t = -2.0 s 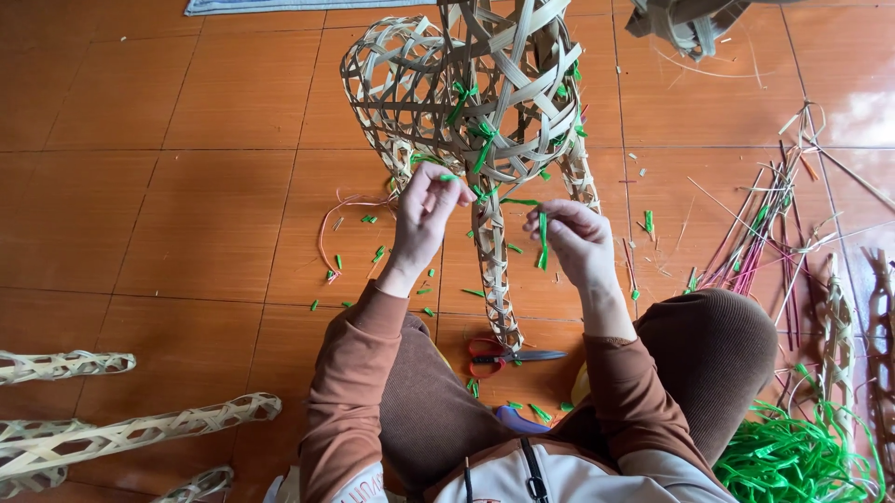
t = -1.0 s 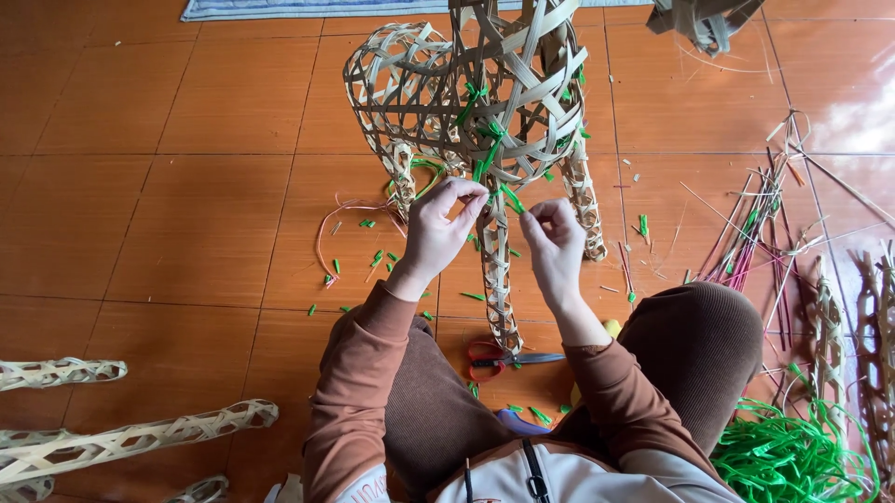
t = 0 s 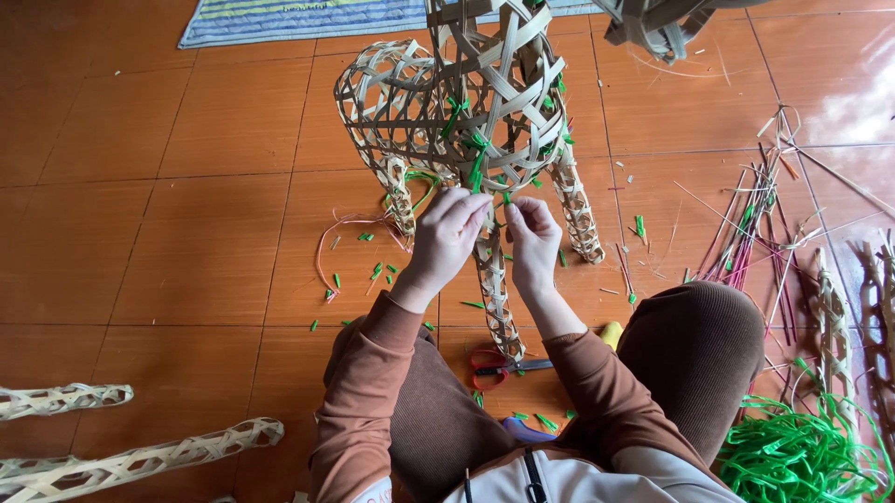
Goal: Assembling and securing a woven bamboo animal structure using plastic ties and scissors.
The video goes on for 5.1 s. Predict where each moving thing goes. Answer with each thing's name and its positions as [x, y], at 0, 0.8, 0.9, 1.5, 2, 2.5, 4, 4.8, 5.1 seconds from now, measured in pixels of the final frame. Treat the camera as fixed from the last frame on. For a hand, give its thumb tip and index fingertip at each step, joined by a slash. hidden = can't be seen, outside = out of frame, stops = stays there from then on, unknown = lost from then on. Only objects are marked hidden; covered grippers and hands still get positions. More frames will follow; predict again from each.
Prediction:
left hand: [484, 203]/[493, 200] [490, 197]/[496, 163] [490, 195]/[498, 162] [487, 189]/[501, 160] [494, 185]/[502, 172] [489, 193]/[497, 168] [454, 203]/[444, 219] [500, 208]/[500, 204] [499, 212]/[490, 217]
right hand: [508, 205]/[510, 206] [507, 197]/[507, 193] [506, 195]/[508, 192] [507, 198]/[509, 198] [504, 195]/[507, 195] [505, 192]/[513, 194] [521, 196]/[524, 195] [519, 190]/[516, 198] [501, 214]/[501, 209]

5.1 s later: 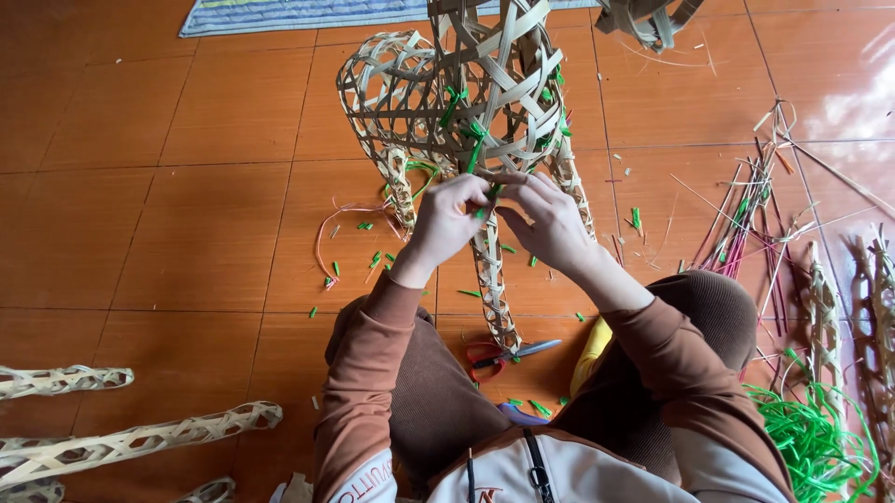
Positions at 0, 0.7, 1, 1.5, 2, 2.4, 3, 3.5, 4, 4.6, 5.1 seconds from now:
woven bamboo animal frame: [464, 98] [464, 98] [464, 98] [460, 97] [465, 97] [474, 97] [468, 104] [480, 108] [492, 102] [490, 112] [478, 119]
short green plastic tie: [491, 196] [498, 183] [492, 185] [500, 186] [497, 184] [494, 196] [498, 204] [500, 203] hidden hidden [487, 214]
left hand: [495, 198]/[485, 204] [484, 192]/[485, 192] [473, 187]/[464, 203] [501, 202]/[497, 216] [481, 198]/[474, 214] [471, 207]/[463, 224] [497, 211]/[499, 213] [500, 229]/[500, 221] [476, 231]/[482, 227] [490, 224]/[489, 216] [470, 224]/[468, 222]
right hand: [496, 200]/[496, 195] [506, 180]/[517, 185] [522, 169]/[532, 179] [513, 203]/[522, 216] [545, 195]/[531, 204] [561, 193]/[539, 213] [511, 236]/[521, 247] [510, 214]/[497, 210] [500, 229]/[486, 203] [498, 207]/[501, 203] [517, 206]/[513, 205]

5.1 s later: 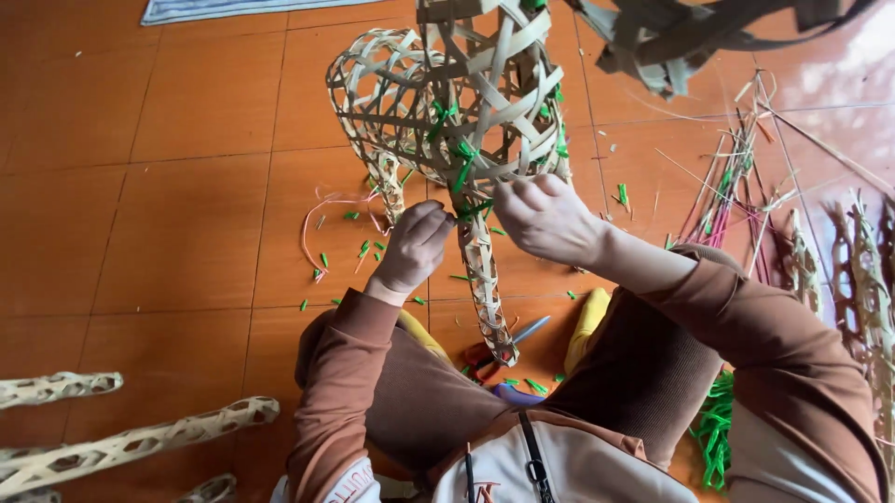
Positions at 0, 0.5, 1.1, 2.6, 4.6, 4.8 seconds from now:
woven bamboo animal frame: [461, 109] [447, 107] [448, 92] [472, 63] [478, 67] [480, 67]
short green plastic tie: [474, 210] [426, 149] stops
left hand: [456, 219]/[454, 217] [485, 262]/[463, 257] [470, 259]/[438, 219] [440, 217]/[404, 164] [441, 202]/[416, 142] [440, 211]/[416, 151]
right hand: [505, 199]/[501, 198] [488, 186]/[503, 139] [528, 213]/[535, 135] [536, 172]/[568, 119] unknown

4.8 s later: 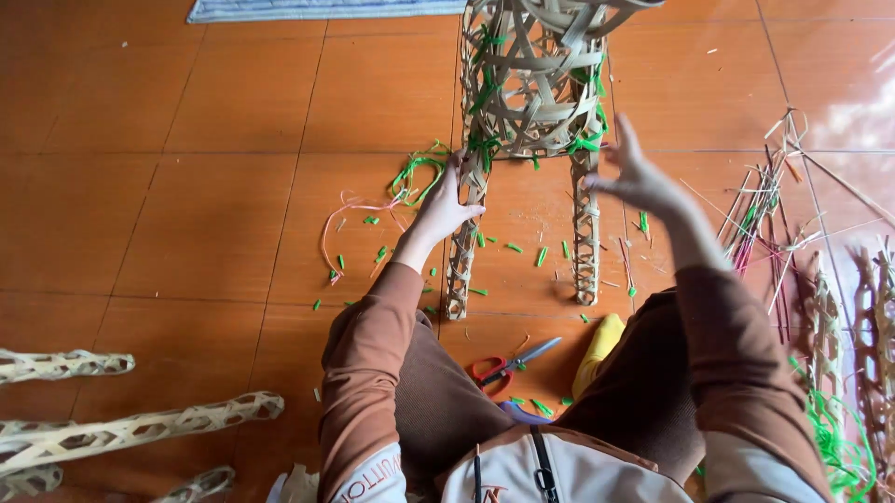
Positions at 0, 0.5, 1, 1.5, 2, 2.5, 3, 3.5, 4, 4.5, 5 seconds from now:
woven bamboo animal frame: [534, 77] [534, 107] [531, 115] [532, 120] [532, 123] [529, 122] [488, 101] [478, 98] [471, 120] [497, 191] [497, 191]
left hand: [480, 212]/[463, 152] [476, 200]/[463, 151] [461, 161]/[465, 148] [469, 179]/[465, 146] [475, 206]/[467, 162] [477, 211]/[471, 164] [522, 202]/[500, 176] [507, 177]/[495, 158] [497, 175]/[487, 158] [421, 222]/[412, 204] [383, 215]/[379, 198]
right hand: [586, 181]/[621, 109] [570, 202]/[586, 153] [573, 206]/[584, 156] [567, 209]/[582, 153] [569, 205]/[580, 162] [571, 203]/[590, 159] [514, 241]/[531, 183] [510, 235]/[514, 200] [530, 264]/[537, 228] [647, 232]/[646, 200] [726, 241]/[724, 224]

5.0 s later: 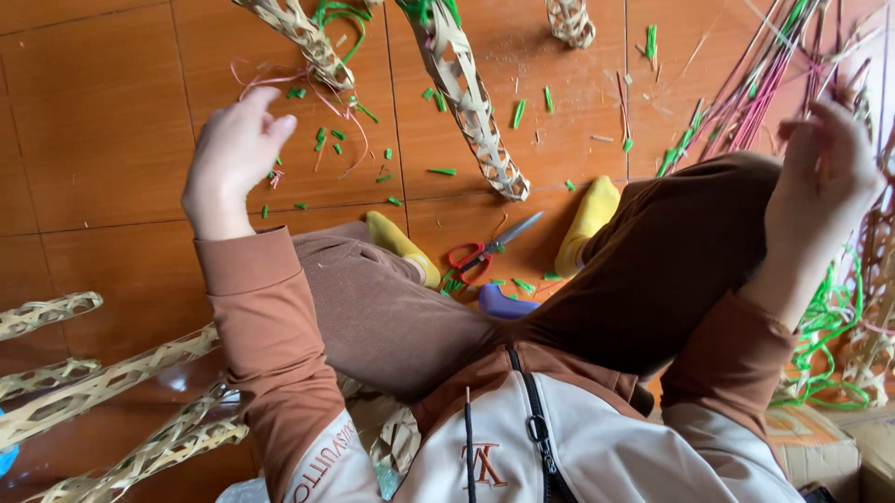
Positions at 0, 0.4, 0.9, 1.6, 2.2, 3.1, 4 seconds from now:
long green plastic tie: [340, 21] [340, 21] [340, 21] [438, 46] [557, 77] [504, 125] [543, 96]
left hand: [284, 122]/[272, 91] [365, 133]/[363, 122] [429, 71]/[415, 55] [487, 81]/[497, 76] [552, 140]/[569, 127] [502, 136]/[506, 134] [417, 47]/[421, 32]
right hand: [796, 131]/[803, 105] [734, 140]/[746, 115] [736, 164]/[749, 146] [777, 96]/[784, 69] [584, 78]/[575, 92] [533, 144]/[535, 132] [550, 27]/[551, 21]

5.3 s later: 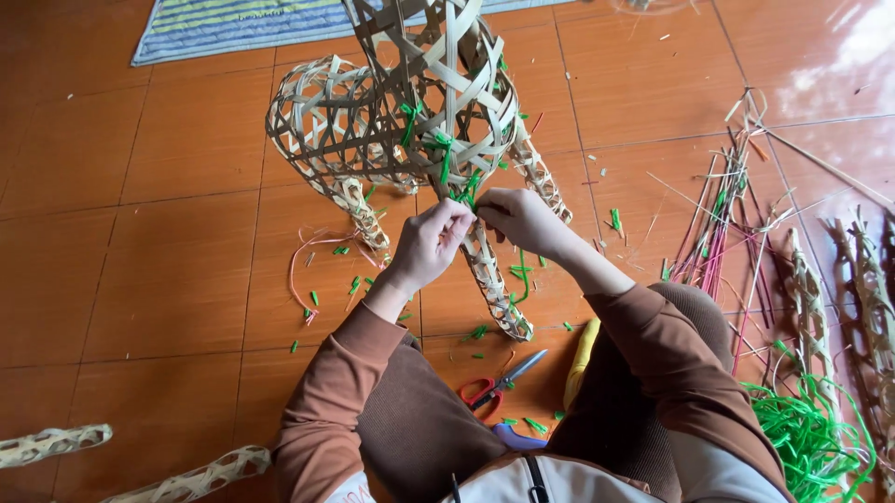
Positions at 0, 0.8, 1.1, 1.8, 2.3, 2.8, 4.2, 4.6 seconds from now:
long green plastic tie: [519, 265] [402, 270] [383, 268] [436, 267] [416, 311] [363, 271] [561, 262] [551, 263]
left hand: [468, 215]/[466, 224] [462, 228]/[455, 222] [455, 232]/[448, 224] [438, 211]/[435, 203] [430, 230]/[426, 242] [459, 227]/[456, 242] [465, 239]/[466, 243] [462, 235]/[465, 225]
right hand: [486, 212]/[482, 216] [474, 221]/[476, 223] [471, 225]/[482, 226] [474, 216]/[457, 207] [487, 221]/[490, 224] [489, 222]/[496, 231] [477, 247]/[458, 238] [469, 244]/[465, 240]

